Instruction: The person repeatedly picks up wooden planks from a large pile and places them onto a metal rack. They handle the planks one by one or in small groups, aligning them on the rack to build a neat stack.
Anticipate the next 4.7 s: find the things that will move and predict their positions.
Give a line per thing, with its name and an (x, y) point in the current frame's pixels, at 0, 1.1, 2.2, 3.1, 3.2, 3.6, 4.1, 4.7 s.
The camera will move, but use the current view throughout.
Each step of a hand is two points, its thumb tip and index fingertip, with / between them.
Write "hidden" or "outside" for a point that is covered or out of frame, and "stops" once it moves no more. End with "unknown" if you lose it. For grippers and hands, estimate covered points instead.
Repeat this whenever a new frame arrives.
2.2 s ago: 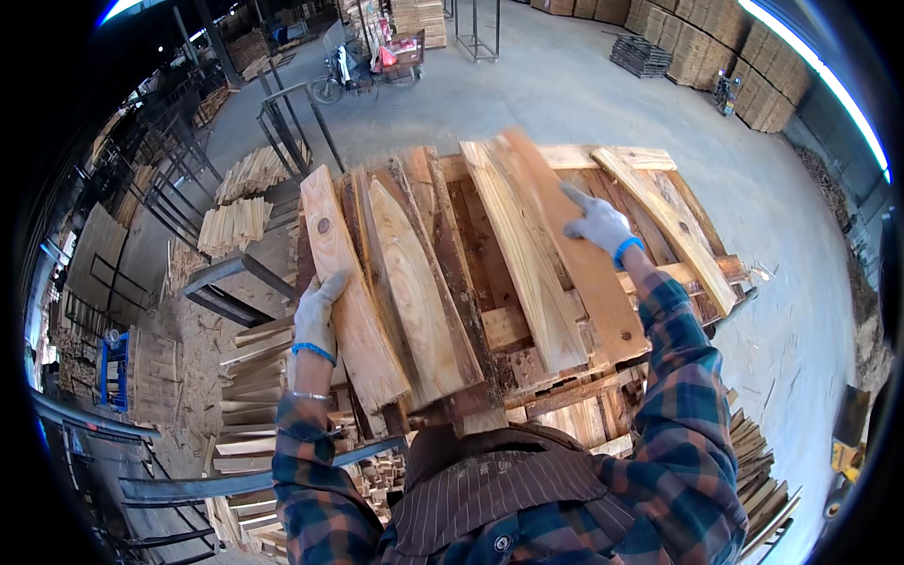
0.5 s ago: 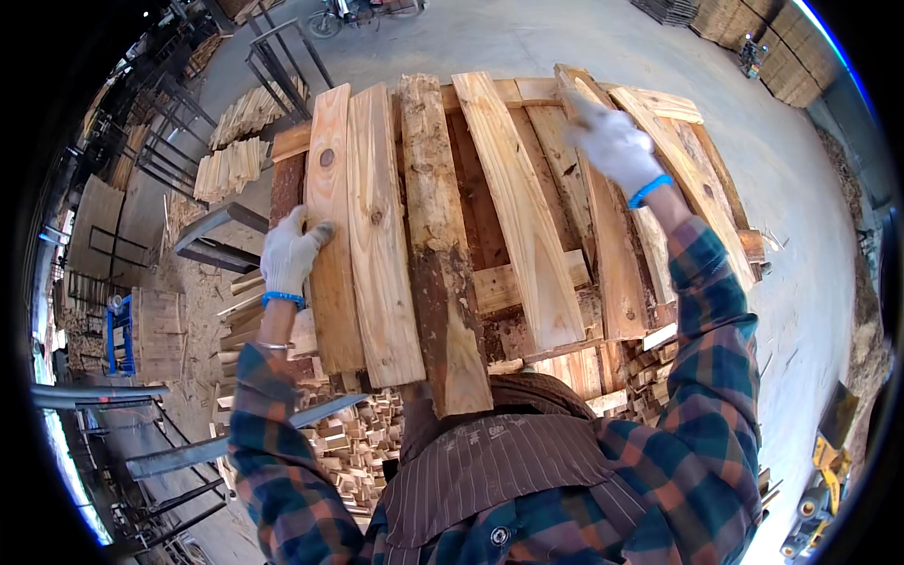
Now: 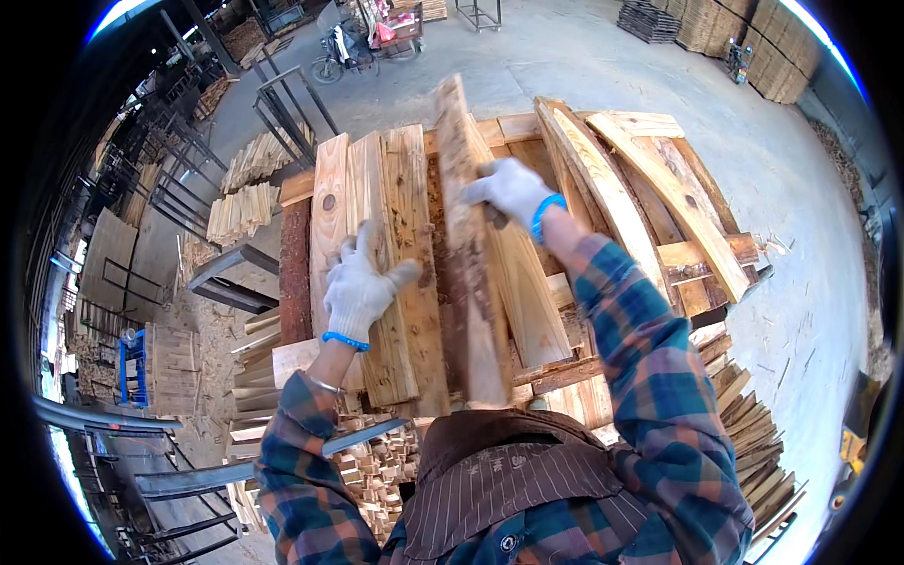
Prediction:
rough plank with bark patches: (470, 247) (667, 221) (659, 208) (523, 187) (532, 199) (432, 247) hidden hidden
pale tan plank with a small knot: (376, 268) (279, 273) (306, 262) stops
left hand: (410, 269)/(361, 222) (251, 288)/(253, 258) (601, 194)/(620, 212) (485, 157)/(479, 154) (486, 172)/(480, 162) (307, 229)/(349, 214) (326, 327)/(340, 292) (321, 312)/(274, 276)
right hand: (469, 192)/(476, 189) (664, 200)/(664, 191) (650, 287)/(668, 232) (566, 323)/(563, 284) (570, 327)/(564, 291) (534, 342)/(524, 304) (457, 220)/(476, 189) (694, 156)/(696, 132)

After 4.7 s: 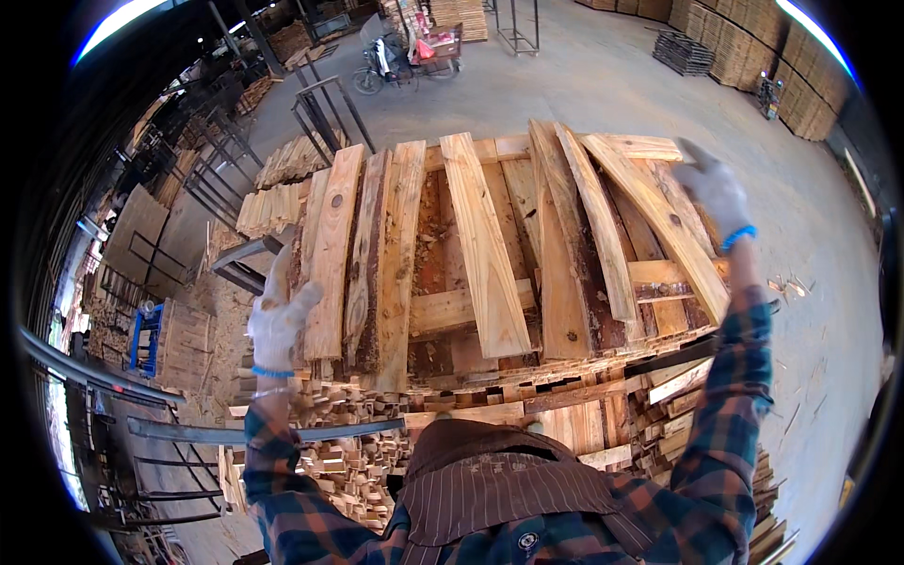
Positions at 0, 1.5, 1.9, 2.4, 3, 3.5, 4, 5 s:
pinkish plank with a dark round knot: (331, 254) (346, 248) (327, 255) (305, 276) (313, 274) (310, 279) (306, 276) (306, 292)
pale plank with long wavy grain: (484, 243) (484, 243) (484, 243) (484, 243) (500, 229) (546, 218) (549, 236) (451, 251)
pale tan plank with a small knot: (311, 233) (322, 226) (329, 243) (340, 266) stops
wide tan plank with swirling grain: hidden (557, 229) (557, 229) (557, 229) (557, 229) (557, 229) (549, 252) (333, 278)
bark-edged plank with an oval knot: (364, 261) (364, 261) (364, 261) (378, 259) (393, 253) stops
left hand: (316, 281)/(286, 250) (308, 262)/(314, 253) (304, 230)/(320, 227) (298, 263)/(304, 264) (308, 253)/(309, 260) (305, 252)/(304, 260) (304, 249)/(299, 258) (312, 246)/(305, 258)
right hand: (681, 171)/(688, 149) (333, 247)/(352, 214) (312, 243)/(330, 229) (414, 259)/(430, 238) (487, 249)/(526, 212) (548, 244)/(578, 194) (529, 212)/(554, 199) (447, 245)/(466, 233)

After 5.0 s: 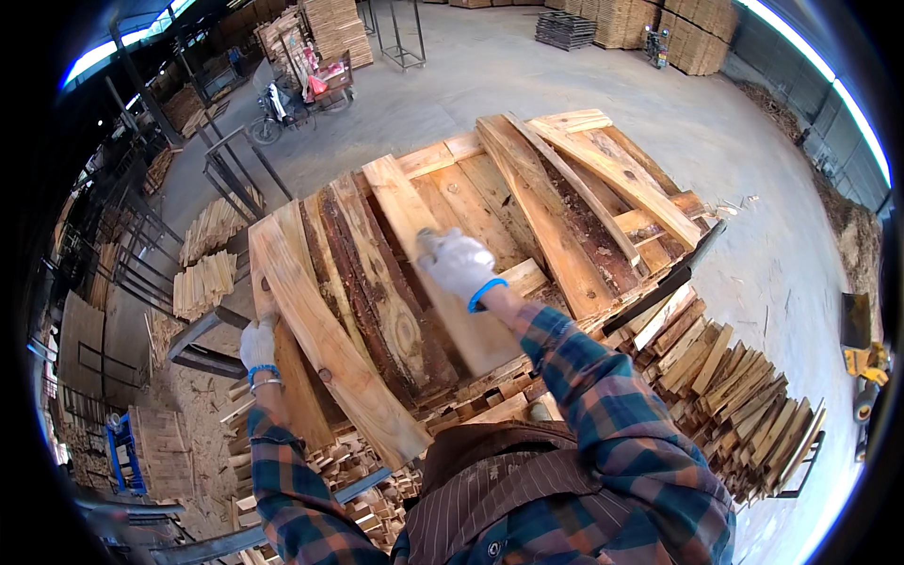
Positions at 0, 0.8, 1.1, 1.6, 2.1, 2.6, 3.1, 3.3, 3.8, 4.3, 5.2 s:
orange plank with a knot near its end: (551, 226) (551, 226) (536, 223) (452, 241) stops
pale plank with long wavy grain: (438, 261) (411, 259) stops
yellow plank with a dark knot: (621, 179) (621, 179) (621, 179) (621, 179) (621, 179) (621, 179) (621, 179) (621, 179) (600, 166) (467, 360) (391, 356)
narrow pale plank: (576, 188) (584, 162) (584, 161) (595, 180) (595, 180) (520, 214) stops
wide tan plank with swirling grain: (332, 346) (332, 346) (332, 346) (332, 346) (332, 346) (332, 346) (332, 346) (332, 346) (331, 353) (234, 461) (243, 482)
smooth greyish-pink plank: hidden (565, 191) (585, 183) (531, 217) (489, 227) stops
left hand: (270, 308)/(264, 326) (456, 211)/(428, 208) (521, 205)/(502, 209) (366, 229)/(330, 216) (262, 327)/(243, 336) (263, 330)/(247, 338) (255, 334)/(242, 341) (256, 340)/(252, 350) (327, 301)/(276, 288) (172, 449)/(181, 413) (183, 480)/(196, 443)
right hand: (427, 259)/(437, 243) (553, 202)/(554, 172) (585, 177)/(584, 149) (526, 201)/(519, 187) (526, 200)/(529, 166) (504, 209)/(511, 195) (511, 210)/(510, 198) (535, 200)/(530, 185) (605, 188)/(600, 151) (523, 357)/(500, 325) (405, 390)/(361, 350)

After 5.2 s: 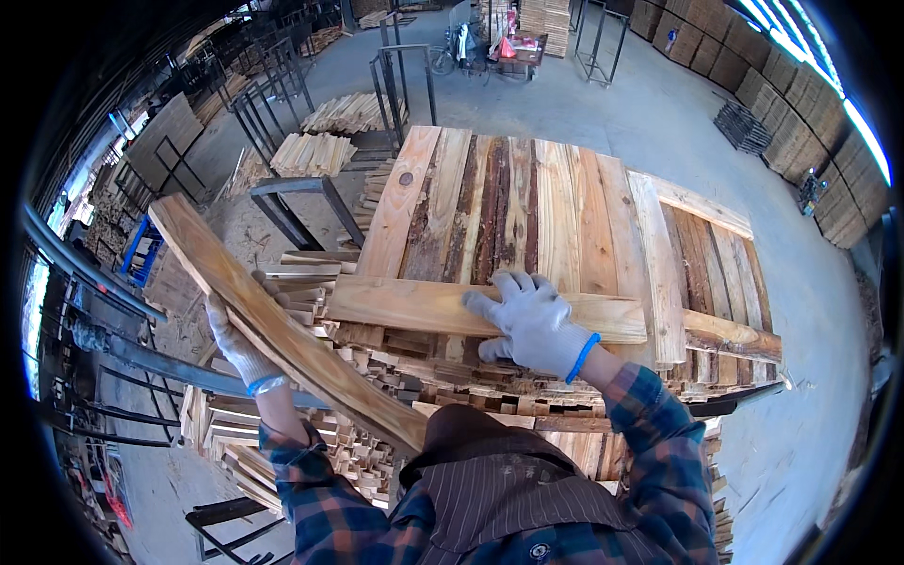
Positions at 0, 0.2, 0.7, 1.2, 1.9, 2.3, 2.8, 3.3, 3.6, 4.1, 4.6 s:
yellow plank with a dark knot: (487, 311) (469, 322) (469, 322) (469, 322) (469, 322) (469, 322) (469, 322) hidden hidden hidden hidden
wide tan plank with swirling grain: (282, 332) (333, 245) (496, 166) (511, 161) (470, 139) (521, 141) (649, 188) hidden hidden hidden hidden
left hand: (209, 293)/(245, 270) (254, 202)/(285, 190) (326, 186)/(324, 189) (374, 177)/(375, 184) (421, 136)/(400, 133) (412, 141)/(394, 131) (458, 100)/(451, 84) (821, 293)/(814, 269) (809, 429)/(805, 420) (709, 477)/(705, 482) (675, 503)/(671, 511)
right hand: (484, 346)/(469, 288) (409, 315)/(414, 209) (569, 208)/(552, 163) (565, 199)/(551, 157) (540, 174)/(532, 143) (532, 169)/(526, 141) (622, 263)/(648, 214) (615, 521)/(613, 522) (631, 542)/(624, 545) (606, 557)/(598, 563) outside

